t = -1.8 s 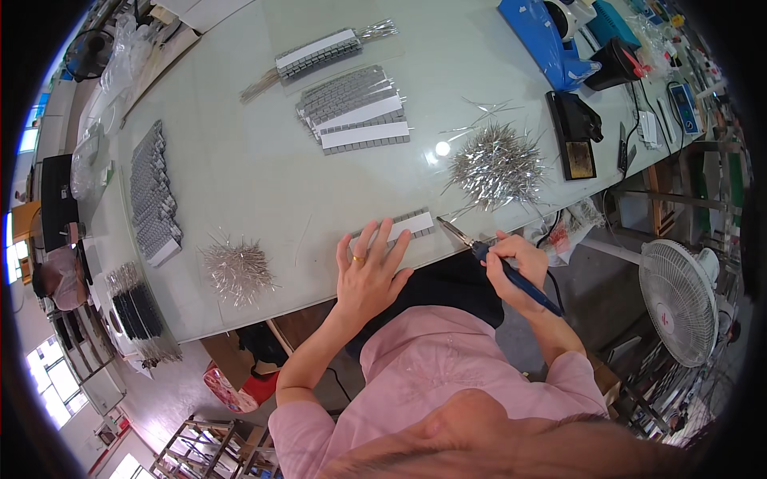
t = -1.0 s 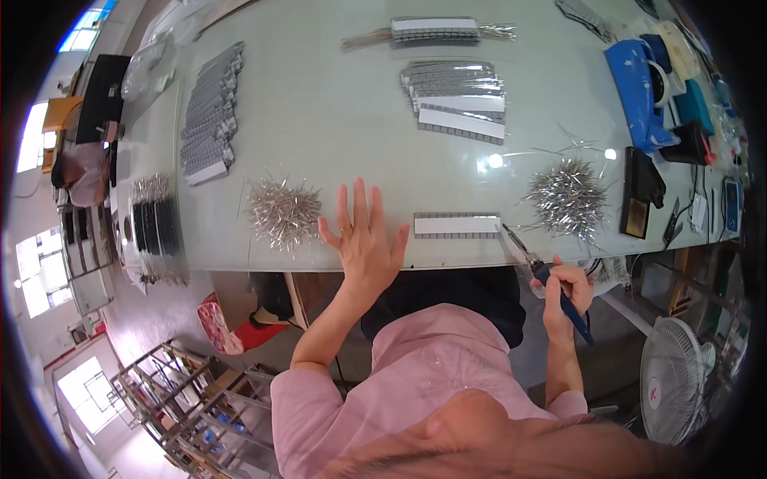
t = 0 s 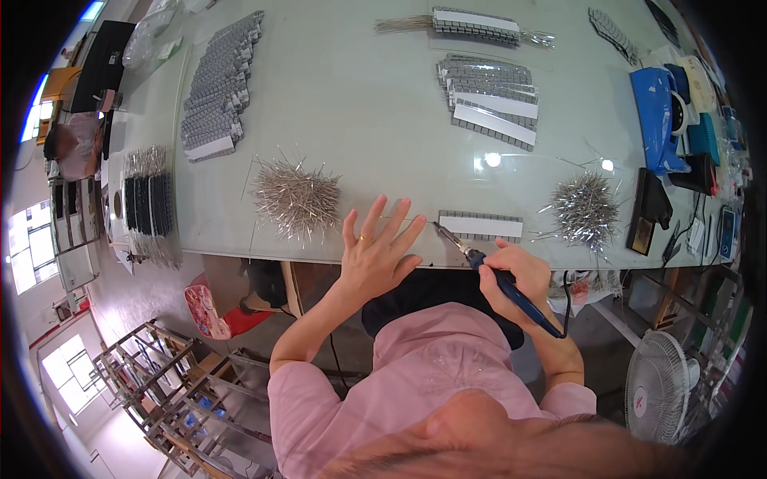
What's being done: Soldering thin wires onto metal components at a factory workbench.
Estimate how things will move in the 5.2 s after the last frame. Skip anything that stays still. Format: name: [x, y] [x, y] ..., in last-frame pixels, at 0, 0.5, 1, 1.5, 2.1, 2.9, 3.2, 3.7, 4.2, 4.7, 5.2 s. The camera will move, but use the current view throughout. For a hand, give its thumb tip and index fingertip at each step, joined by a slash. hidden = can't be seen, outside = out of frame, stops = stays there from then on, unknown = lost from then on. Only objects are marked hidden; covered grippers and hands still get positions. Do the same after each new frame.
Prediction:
blue-handled soldering iron: [491, 271] [490, 268] [570, 253] [558, 253] [505, 275] [490, 270] [494, 264] [564, 256] [571, 254] [582, 237] [575, 233]
grey metal strip with white band: [481, 226] [481, 226] [481, 224] [480, 228] [481, 229] [481, 229] [481, 229] [479, 229] [475, 241] [491, 183] [473, 20]
left hand: [418, 255]/[422, 218] [430, 282]/[429, 250] [483, 275]/[489, 224] [473, 273]/[475, 226] [426, 262]/[410, 219] [430, 263]/[413, 219] [433, 273]/[425, 237] [478, 275]/[489, 233] [466, 265]/[478, 240] [470, 186]/[484, 174] [465, 28]/[478, 12]
right hand: [483, 266]/[490, 262] [484, 266]/[491, 265] [572, 250]/[577, 246] [560, 250]/[565, 246] [496, 272]/[505, 267] [482, 268]/[489, 262] [487, 260]/[495, 256] [568, 255]/[570, 248] [575, 252]/[576, 244] [588, 234]/[588, 229] [577, 230]/[580, 224]

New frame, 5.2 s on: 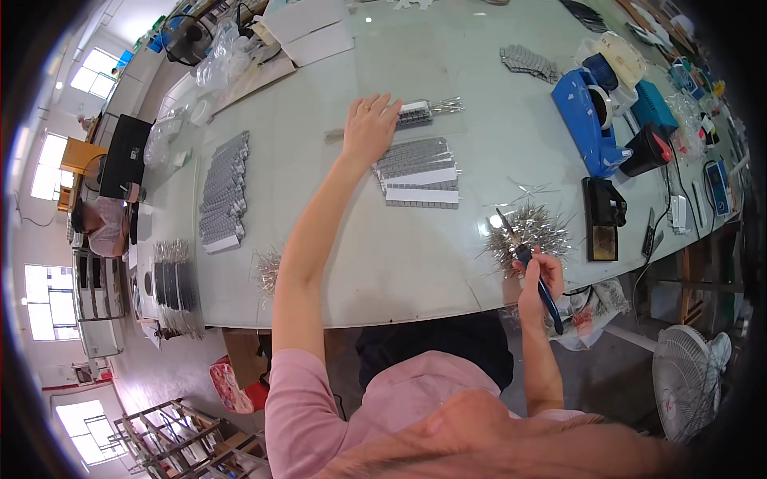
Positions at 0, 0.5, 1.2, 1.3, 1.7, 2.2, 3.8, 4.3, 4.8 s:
blue-handled soldering iron: [530, 266] [530, 268] [528, 269] [530, 269] [531, 270] [521, 315] [516, 317] [523, 315] [494, 318]
grey metal strip with white band: [422, 196] [418, 238] [417, 256] [417, 256] [417, 256] [419, 280] stops
grey metal strip with white band: [421, 178] [415, 217] [415, 234] stops
left hand: [394, 118]/[399, 101] [416, 272]/[421, 237] [456, 324]/[474, 293] [468, 324]/[478, 290] [494, 321]/[476, 277] [418, 319]/[422, 285] [335, 286]/[312, 261] [372, 302]/[349, 271] [386, 314]/[371, 285]
right hand: [531, 262]/[533, 256] [530, 263]/[532, 257] [528, 262]/[531, 259] [530, 263]/[534, 259] [531, 264]/[535, 261] [519, 311]/[524, 307] [517, 311]/[519, 313] [523, 309]/[524, 312] [493, 318]/[495, 312]

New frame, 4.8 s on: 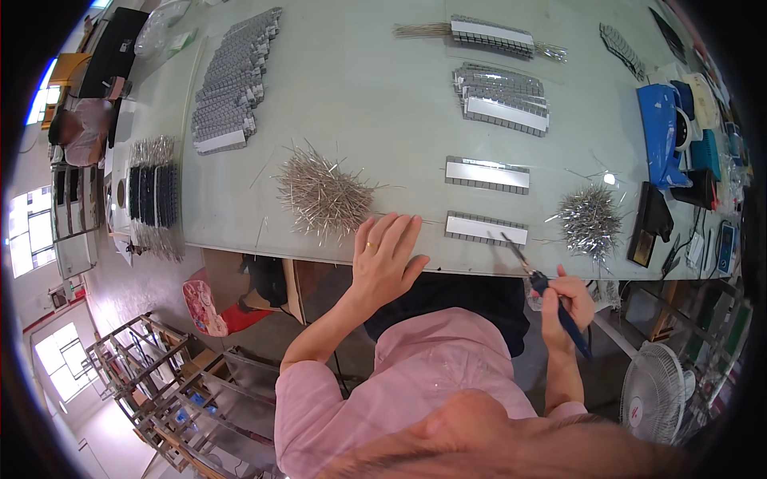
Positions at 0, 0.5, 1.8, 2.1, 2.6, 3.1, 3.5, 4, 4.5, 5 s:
blue-handled soldering iron: [548, 291] [495, 278] [557, 270] [574, 268] [588, 247] [580, 240] [580, 248] [568, 286] [560, 292] [562, 285]
grey metal strip with white band: [485, 230] [485, 230] [486, 232] [489, 244] [522, 213] [494, 29] [509, 34] stops
grey metal strip with white band: [487, 175] [487, 175] [487, 175] [487, 175] [487, 175] [487, 175] [486, 180] [476, 214] stops
left hand: [424, 257]/[417, 220] [426, 258]/[422, 221] [483, 282]/[489, 232] [476, 272]/[492, 242] [493, 209]/[511, 199] [479, 33]/[488, 19] [490, 215]/[498, 176] [470, 267]/[485, 231] [469, 261]/[486, 228] [470, 259]/[485, 226]
right hand: [546, 290]/[551, 285] [488, 274]/[494, 268] [559, 266]/[563, 261] [577, 263]/[580, 259] [592, 244]/[593, 239] [583, 235]/[585, 233] [582, 243]/[584, 240] [569, 279]/[570, 281] [561, 284]/[563, 285] [564, 277]/[564, 279]

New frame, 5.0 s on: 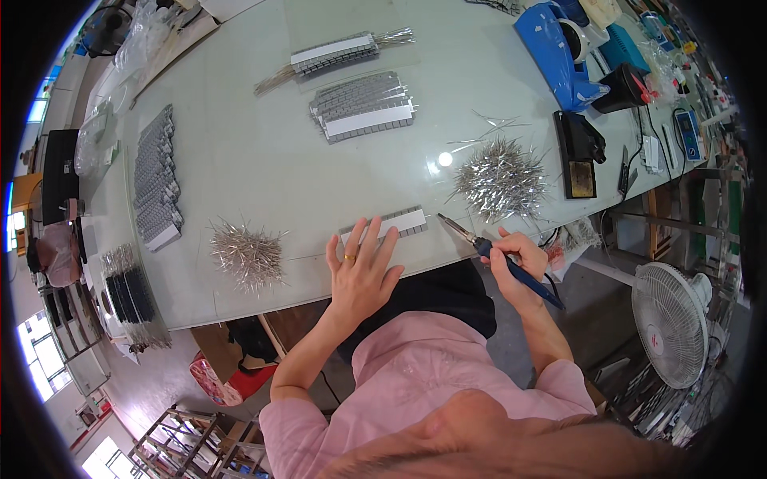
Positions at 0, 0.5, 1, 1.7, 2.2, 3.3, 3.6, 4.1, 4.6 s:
blue-handled soldering iron: [495, 256] [489, 253] [485, 251] [479, 254] [474, 258] [481, 251] [484, 249] [498, 247] [496, 246]
grey metal strip with white band: [383, 226] [385, 229] [392, 232] [395, 231] [400, 236] stops
left hand: [396, 265]/[394, 230] [399, 264]/[396, 230] [408, 267]/[401, 233] [411, 266]/[404, 233] [413, 267]/[408, 237] stops
right hand: [494, 248]/[495, 249] [487, 243]/[490, 246] [485, 240]/[485, 244] [479, 245]/[481, 248] [468, 252]/[475, 252] [474, 245]/[482, 243] [476, 242]/[484, 241] [492, 239]/[497, 238] [489, 240]/[495, 239]

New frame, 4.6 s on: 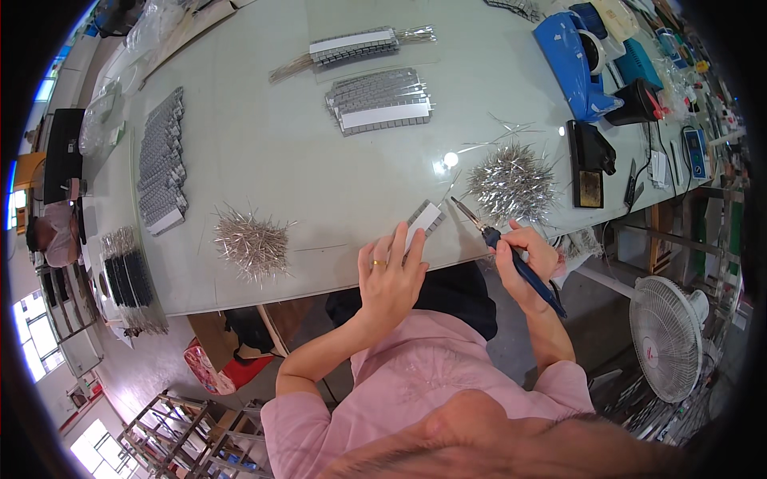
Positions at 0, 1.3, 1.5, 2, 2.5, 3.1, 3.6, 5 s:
blue-handled soldering iron: [505, 249] [494, 253] [491, 254] [487, 262] [466, 281] [455, 296] [443, 302] [519, 255]
left hand: [417, 265]/[419, 234] [347, 277]/[331, 251] [374, 285]/[365, 258] [366, 282]/[343, 252] [394, 305]/[366, 277] [404, 308]/[375, 279] [402, 308]/[376, 279] [451, 273]/[419, 236]
right hand: [498, 243]/[503, 242] [492, 247]/[495, 244] [488, 249]/[492, 246] [484, 258]/[488, 253] [464, 279]/[467, 272] [451, 293]/[452, 288] [435, 299]/[436, 294] [520, 251]/[523, 245]

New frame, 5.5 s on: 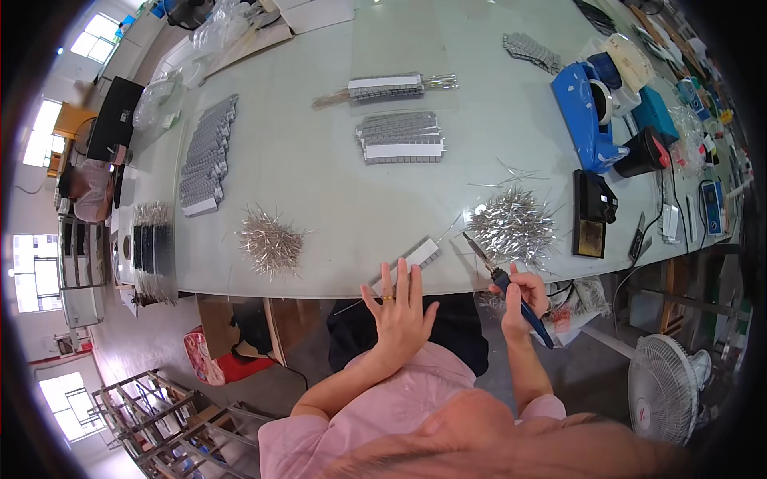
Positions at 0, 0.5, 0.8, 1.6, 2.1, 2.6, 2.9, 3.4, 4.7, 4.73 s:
blue-handled soldering iron: [508, 287] [507, 274] [529, 256] [514, 257] [517, 257] [519, 254] [518, 256] [515, 261] [516, 244] [516, 243]
grey metal strip with white band: [404, 266] [398, 291] [374, 215] [387, 87] stops
grey metal strip with white band: [404, 151] [404, 151] [404, 151] [404, 151] [403, 155] [391, 236] [388, 240] [388, 236] stops
left hand: [433, 304]/[412, 268] [396, 297]/[400, 280] [382, 206]/[394, 189] [388, 104]/[389, 75] [406, 191]/[410, 158] [410, 290]/[417, 249] [462, 309]/[468, 270] [426, 276]/[441, 248] [398, 262]/[396, 232] [398, 261]/[396, 232]
right hand: [509, 285]/[513, 278] [510, 268]/[511, 266] [529, 247]/[530, 246] [516, 250]/[518, 250] [519, 249]/[520, 248] [521, 248]/[523, 245] [522, 251]/[522, 249] [512, 246]/[516, 243] [510, 230]/[516, 230] [510, 230]/[516, 231]

